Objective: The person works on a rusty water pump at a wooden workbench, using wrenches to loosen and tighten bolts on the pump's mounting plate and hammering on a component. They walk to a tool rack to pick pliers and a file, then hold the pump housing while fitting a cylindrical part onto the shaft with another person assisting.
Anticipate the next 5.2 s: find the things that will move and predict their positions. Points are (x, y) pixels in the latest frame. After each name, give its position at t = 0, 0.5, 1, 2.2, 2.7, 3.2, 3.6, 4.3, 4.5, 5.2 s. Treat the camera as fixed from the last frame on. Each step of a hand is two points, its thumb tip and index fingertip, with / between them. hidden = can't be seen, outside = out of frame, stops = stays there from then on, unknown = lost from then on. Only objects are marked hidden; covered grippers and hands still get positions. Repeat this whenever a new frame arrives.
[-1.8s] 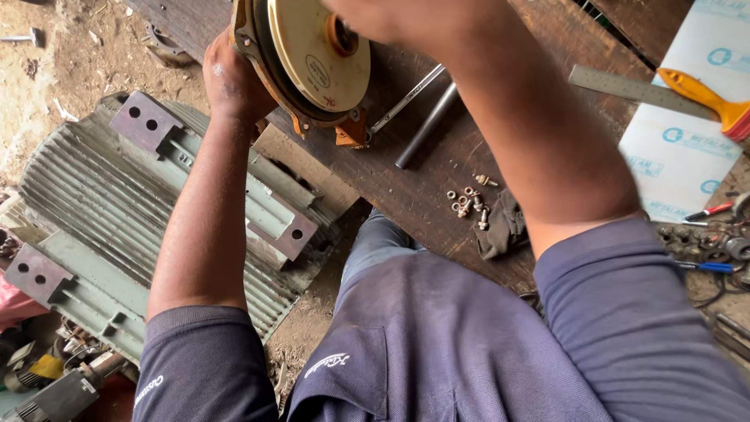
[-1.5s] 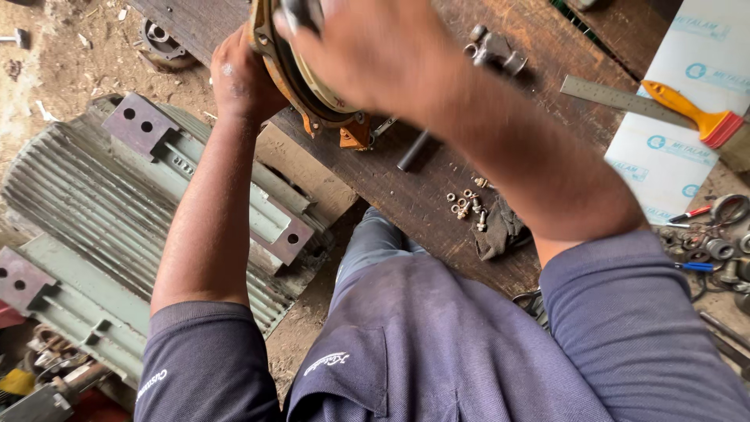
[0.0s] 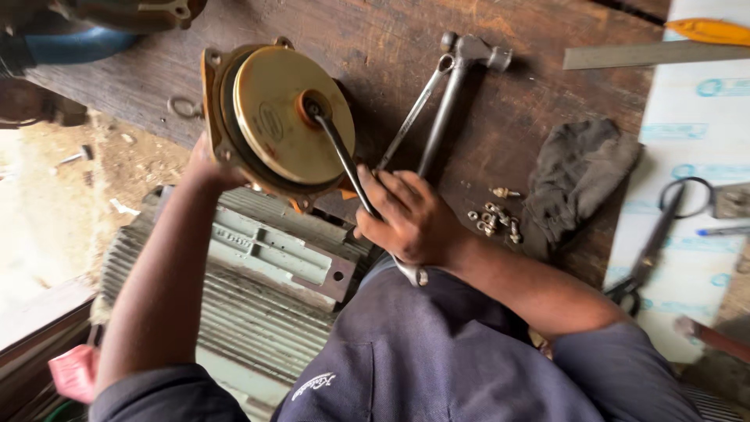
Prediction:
rusty pump assembly with cream impeller: (279, 117) (266, 175) (276, 171) (285, 131) (284, 153) (277, 171) (270, 186) (276, 180) (281, 166) (300, 88)
offset double ring wrench: (361, 193) (345, 220) (391, 170) (357, 239) (384, 161) (357, 211) (371, 200) (366, 201) (370, 194) (490, 138)
left hand: (266, 145)/(266, 119) (202, 161)/(223, 153) (205, 162)/(226, 153) (276, 166)/(265, 140) (211, 151)/(230, 144) unknown
right hand: (355, 229)/(370, 209) (343, 267)/(369, 255) (390, 231)/(389, 196) (361, 263)/(349, 267) (399, 163)/(377, 175) (364, 214)/(355, 231) (379, 209)/(372, 229) (372, 210)/(374, 232) (372, 199)/(376, 222) (481, 131)/(480, 113)

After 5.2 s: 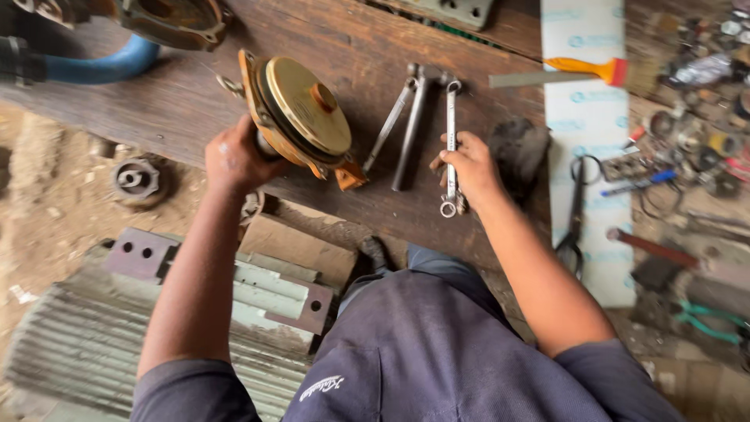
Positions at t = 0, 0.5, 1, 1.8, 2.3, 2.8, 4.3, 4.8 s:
rusty pump assembly with cream impeller: (296, 115) (313, 122) stops
left hand: (292, 158)/(263, 121) (293, 190)/(252, 166) (681, 408)/(681, 382) outside outside outside outside unknown
right hand: (441, 147)/(438, 136) (465, 195)/(474, 161) (710, 396)/(716, 383) outside outside outside outside (407, 64)/(397, 64)

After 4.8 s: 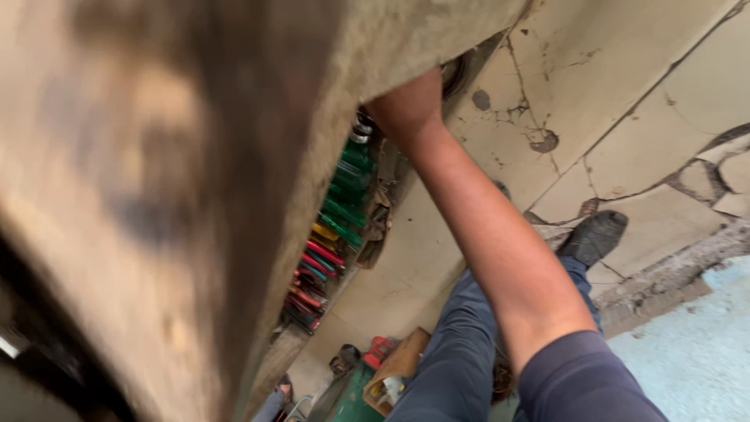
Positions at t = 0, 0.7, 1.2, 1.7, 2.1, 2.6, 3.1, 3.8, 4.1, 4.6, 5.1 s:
offset double ring wrench: hidden hidden (503, 343) outside outside outside outside outside outside outside outside
right hand: (355, 64)/(357, 39) (399, 102)/(398, 91) (625, 407)/(624, 410) outside outside outside outside outside outside outside outside

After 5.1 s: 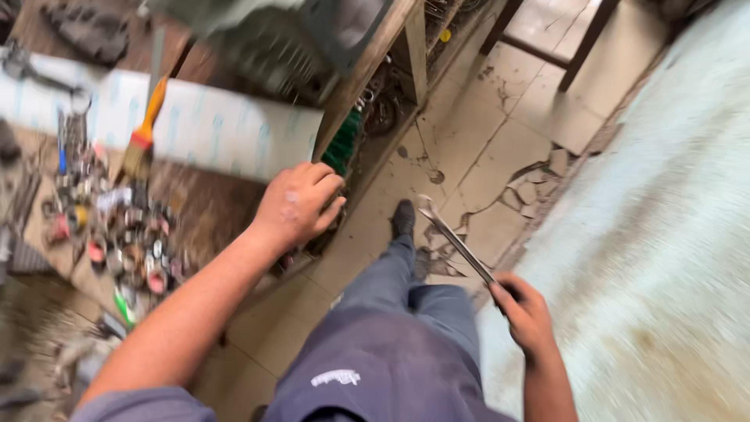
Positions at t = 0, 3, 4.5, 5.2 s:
offset double ring wrench: hidden (353, 101) (394, 142) (426, 176)
right hand: (492, 287)/(488, 282) (364, 102)/(367, 110) (446, 168)/(442, 166) (482, 167)/(472, 157)

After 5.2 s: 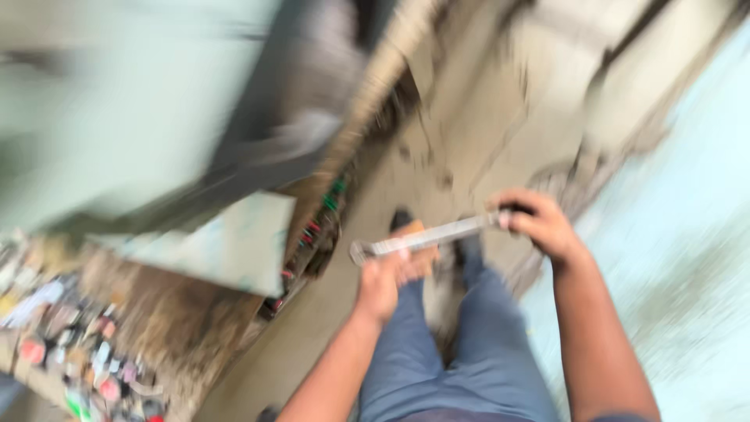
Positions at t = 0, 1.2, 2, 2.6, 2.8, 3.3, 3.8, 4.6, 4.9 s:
offset double ring wrench: (431, 236) outside outside outside outside outside outside outside outside
left hand: (400, 243)/(414, 223) outside outside outside outside outside outside outside outside
right hand: (502, 220)/(489, 203) outside outside outside outside outside outside outside outside

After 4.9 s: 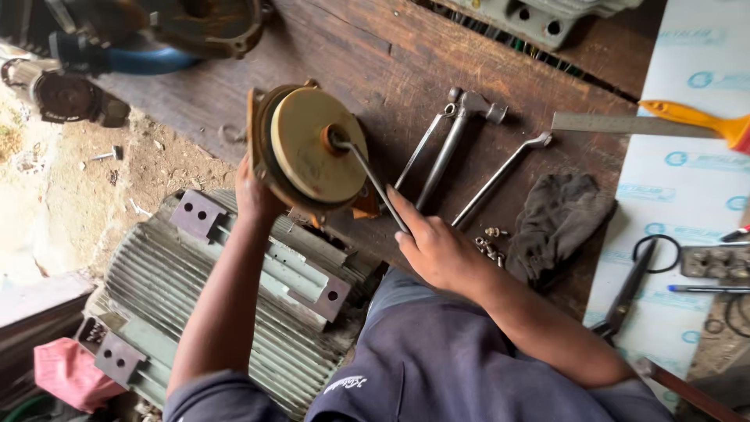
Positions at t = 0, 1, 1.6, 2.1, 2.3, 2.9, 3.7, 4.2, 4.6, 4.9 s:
rusty pump assembly with cream impeller: (307, 149) (294, 175) (298, 164) (312, 149) (310, 150) (307, 153) (300, 159) (301, 159) (308, 147) (318, 132)
offset double ring wrench: (389, 209) (373, 222) (390, 219) (415, 230) (404, 183) (379, 204) (361, 225) (369, 221) (373, 216) (387, 201)
left hand: (298, 172)/(288, 149) (254, 181)/(268, 167) (252, 176)/(266, 160) (300, 169)/(283, 150) (300, 171)/(284, 153) (277, 165)/(278, 152) (239, 186)/(261, 158) (248, 177)/(261, 158) (297, 166)/(281, 146) (306, 152)/(285, 135)
right hand: (398, 237)/(391, 181) (399, 267)/(385, 212) (395, 263)/(376, 223) (411, 225)/(427, 216) (397, 200)/(398, 175) (377, 221)/(374, 170) (364, 231)/(362, 176) (373, 228)/(361, 174) (363, 228)/(365, 169) (390, 237)/(404, 212)

